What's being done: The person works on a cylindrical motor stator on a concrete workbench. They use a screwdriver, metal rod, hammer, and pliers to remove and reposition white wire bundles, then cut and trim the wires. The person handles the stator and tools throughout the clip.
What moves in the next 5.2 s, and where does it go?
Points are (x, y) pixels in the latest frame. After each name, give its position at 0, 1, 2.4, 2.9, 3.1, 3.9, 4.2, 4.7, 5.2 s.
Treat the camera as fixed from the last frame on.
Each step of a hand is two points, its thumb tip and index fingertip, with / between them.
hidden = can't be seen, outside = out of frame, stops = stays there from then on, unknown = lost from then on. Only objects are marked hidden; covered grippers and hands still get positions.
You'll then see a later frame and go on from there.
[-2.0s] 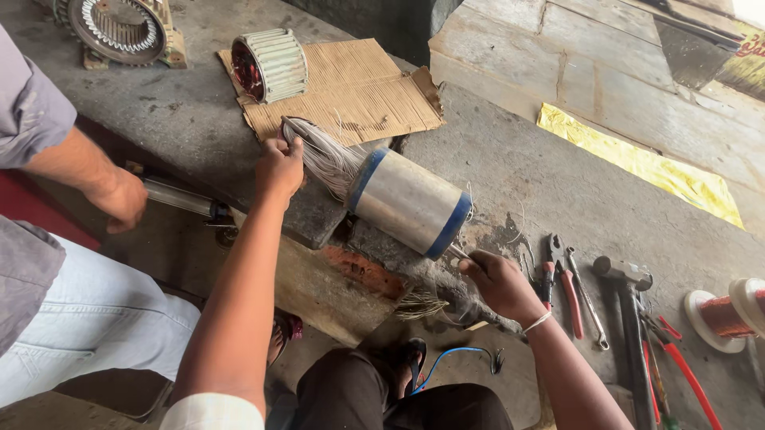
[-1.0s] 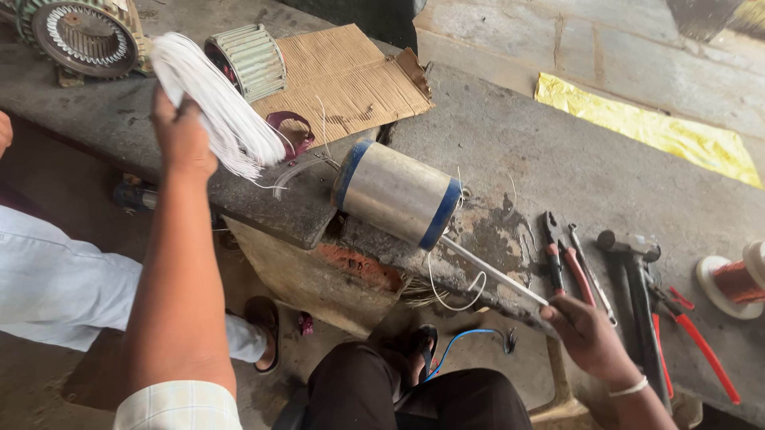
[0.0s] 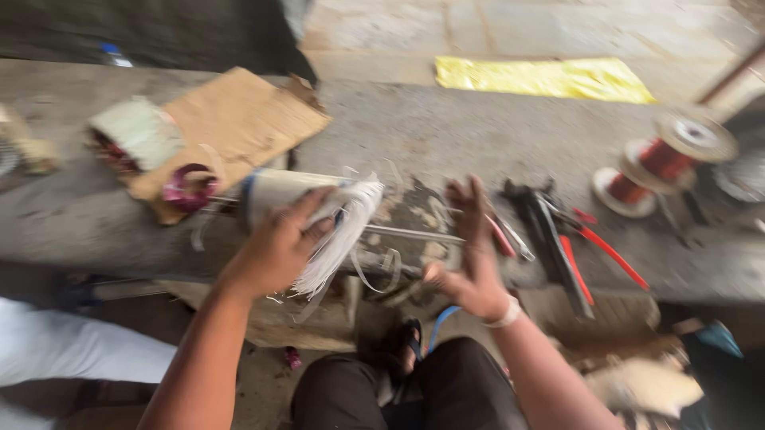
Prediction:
steel cylindrical motor stator with blue ends: (287, 201) (287, 201) (287, 201) (287, 201) (287, 208) (286, 213) (290, 208) (288, 219) (290, 219)
long metal rod: (412, 234) (412, 234) (412, 234) (412, 234) (396, 227) (427, 237) (426, 245) stops
white wire bundle: (341, 233) (380, 284) (564, 161) (569, 177) stops
left hand: (324, 226)/(334, 188) (374, 282)/(391, 233) (285, 277)/(279, 255) (203, 200)/(204, 188) (218, 219)/(225, 195) (245, 207)/(253, 199) (260, 224)/(262, 190) (251, 205)/(263, 190) (256, 209)/(262, 190)
right hand: (423, 266)/(475, 178) (373, 349)/(378, 332) (555, 201)/(565, 196) (462, 235)/(451, 213) (409, 255)/(420, 249) (495, 284)/(503, 274) (488, 281)/(493, 274) (489, 286)/(495, 280) (493, 289)/(503, 285)

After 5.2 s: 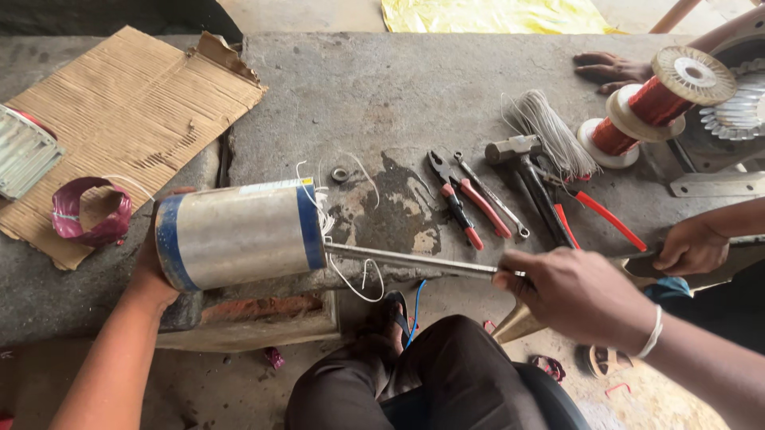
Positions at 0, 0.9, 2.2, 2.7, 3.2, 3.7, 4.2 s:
steel cylindrical motor stator with blue ends: (240, 234) (236, 237) (233, 235) (240, 227) (220, 224) (245, 213) (226, 224)
long metal rod: (421, 262) (419, 243) (420, 228) (421, 222) (458, 222) (457, 205) (440, 211)
hammer with black handle: (534, 191) (534, 191) (534, 191) (534, 191) (534, 191) (528, 168) (625, 235)
left hand: (192, 222)/(195, 194) (172, 207)/(190, 196) (191, 248)/(175, 228) (151, 223)/(109, 193) (384, 235)/(379, 213) (389, 222)/(379, 203) (383, 228)/(372, 208)
right hand: (498, 284)/(505, 274) (473, 266)/(465, 237) (437, 236)/(446, 221) (434, 231)/(445, 215) (528, 201)/(546, 175) (528, 189)/(536, 175) (620, 234)/(605, 246)

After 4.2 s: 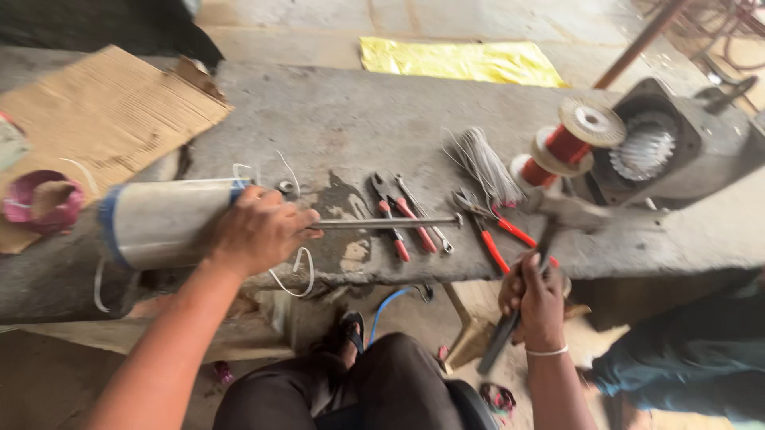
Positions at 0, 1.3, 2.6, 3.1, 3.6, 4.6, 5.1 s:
steel cylindrical motor stator with blue ends: (173, 223) (169, 222) (174, 222) (180, 221) (175, 220) (220, 205) (259, 191)
long metal rod: (371, 223) (363, 219) (357, 220) (356, 230) (351, 229) (367, 220) (370, 214)
hammer with black handle: (540, 257) (685, 299) (692, 308) (579, 300) (460, 287) (509, 242) (470, 224)
left hand: (320, 236)/(313, 218) (310, 233)/(308, 217) (303, 233)/(300, 217) (303, 238)/(295, 224) (296, 232)/(289, 231) (305, 213)/(292, 220) (326, 206)/(320, 201)
right hand: (533, 255)/(522, 266) (630, 277)/(635, 287) (636, 279)/(635, 287) (552, 297)/(548, 293) (453, 298)/(458, 292) (496, 245)/(509, 243) (424, 210)/(427, 205)

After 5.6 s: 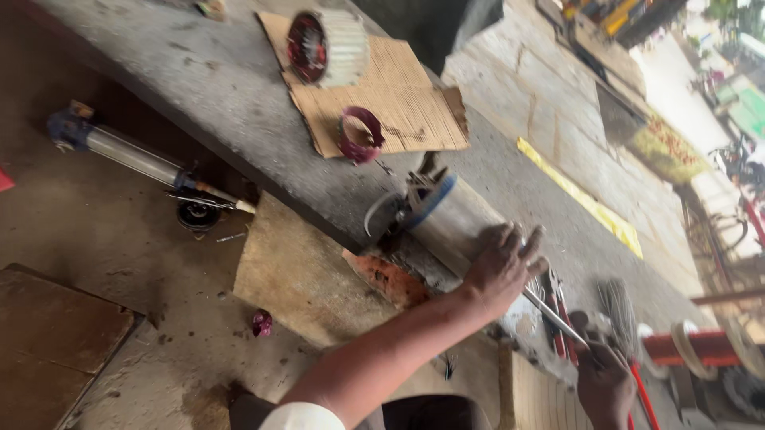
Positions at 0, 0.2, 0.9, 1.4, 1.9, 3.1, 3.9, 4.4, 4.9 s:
steel cylindrical motor stator with blue ends: (461, 229) (456, 228) (425, 209) (412, 217) (400, 212) (411, 204) (410, 201) (424, 205) (407, 204)
long metal rod: (552, 315) (554, 323) (518, 311) (514, 287) (509, 274) (510, 284) (505, 280) (505, 301) (505, 286)
hammer with black handle: (598, 356) (605, 368) (600, 366) (576, 356) outside outside (598, 426) outside outside
left hand: (509, 282)/(546, 254) (519, 287)/(515, 268) (482, 289)/(474, 272) (479, 272)/(472, 253) (468, 249)/(462, 232) (467, 261)/(460, 245) (463, 248)/(454, 235) (485, 289)/(489, 248) (463, 260)/(469, 220)
right hand: (578, 345)/(582, 343) (570, 347)/(577, 346) (592, 367)/(619, 354) (572, 368)/(582, 363) outside outside (585, 420)/(585, 423) outside outside

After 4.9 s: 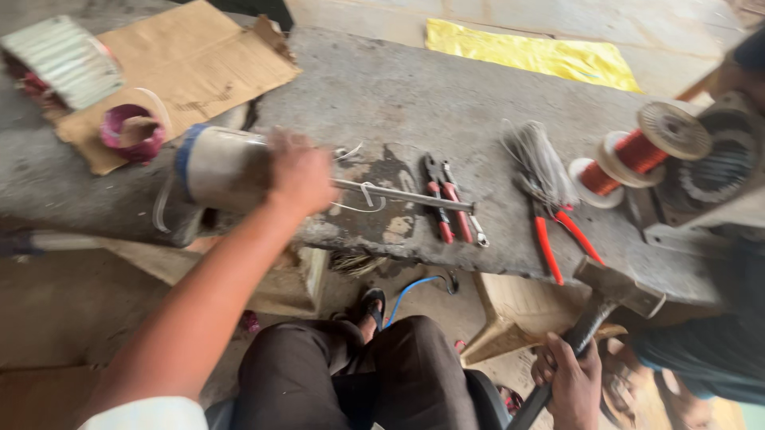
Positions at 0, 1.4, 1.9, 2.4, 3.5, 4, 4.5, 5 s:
steel cylindrical motor stator with blue ends: (243, 170) (227, 165) (226, 164) (232, 164) (237, 159) stops
long metal rod: (397, 195) (381, 186) (382, 189) (383, 189) (369, 175) (379, 187) (376, 186) (378, 166)
hammer with black handle: (583, 328) (469, 282) (695, 345) (668, 359) (455, 283) (704, 368) (666, 352) (464, 284)
left hand: (338, 192)/(325, 150) (319, 181)/(303, 145) (320, 172)/(307, 146) (317, 157)/(313, 143) (318, 136)/(308, 128) (318, 149)/(310, 153) (321, 149)/(318, 144) (316, 149)/(318, 137)
right hand: (553, 336)/(564, 339) (452, 307)/(450, 303) (653, 321)/(650, 325) (642, 333)/(640, 323) (434, 303)/(442, 299) (691, 339)/(679, 338) (633, 349)/(641, 340) (441, 294)/(448, 291)

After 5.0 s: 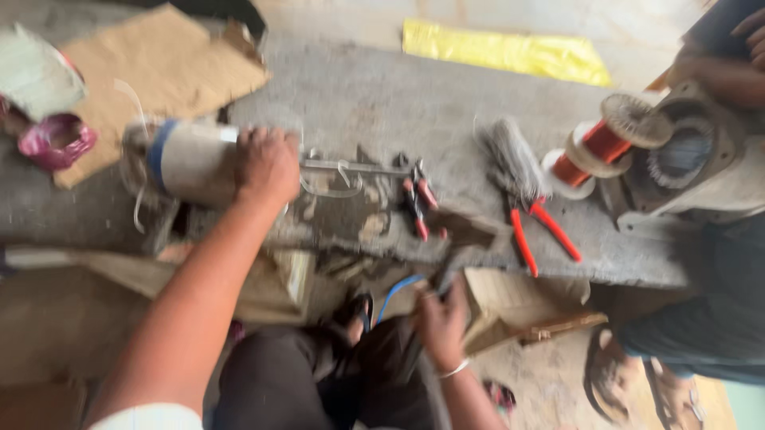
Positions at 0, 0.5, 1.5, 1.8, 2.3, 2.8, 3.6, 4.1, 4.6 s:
steel cylindrical motor stator with blue ends: (213, 164) (212, 166) (214, 166) (233, 165) (243, 163) (231, 162) stops
long metal rod: (351, 167) (351, 176) (344, 166) (357, 173) (350, 177) (368, 188) (495, 203) (457, 164) (431, 186)
white wire bundle: hidden hidden hidden (130, 176) (130, 176) (154, 175) (179, 161) (12, 158) (302, 324)
hammer with black handle: (442, 281) (651, 328) (457, 281) (524, 218) (487, 213) stops
left hand: (290, 153)/(292, 141) (293, 158)/(287, 134) (295, 153)/(290, 139) (307, 158)/(300, 134) (320, 158)/(310, 132) (149, 154)/(155, 133) (154, 173)/(174, 159) outside (268, 371)/(277, 337)
right hand: (422, 292)/(429, 289) (638, 297)/(630, 304) (445, 283)/(448, 280) (513, 229)/(528, 217) (370, 211)/(372, 177) (395, 200)/(409, 170) (601, 241)/(604, 234) (516, 221)/(531, 213) (340, 378)/(316, 350)

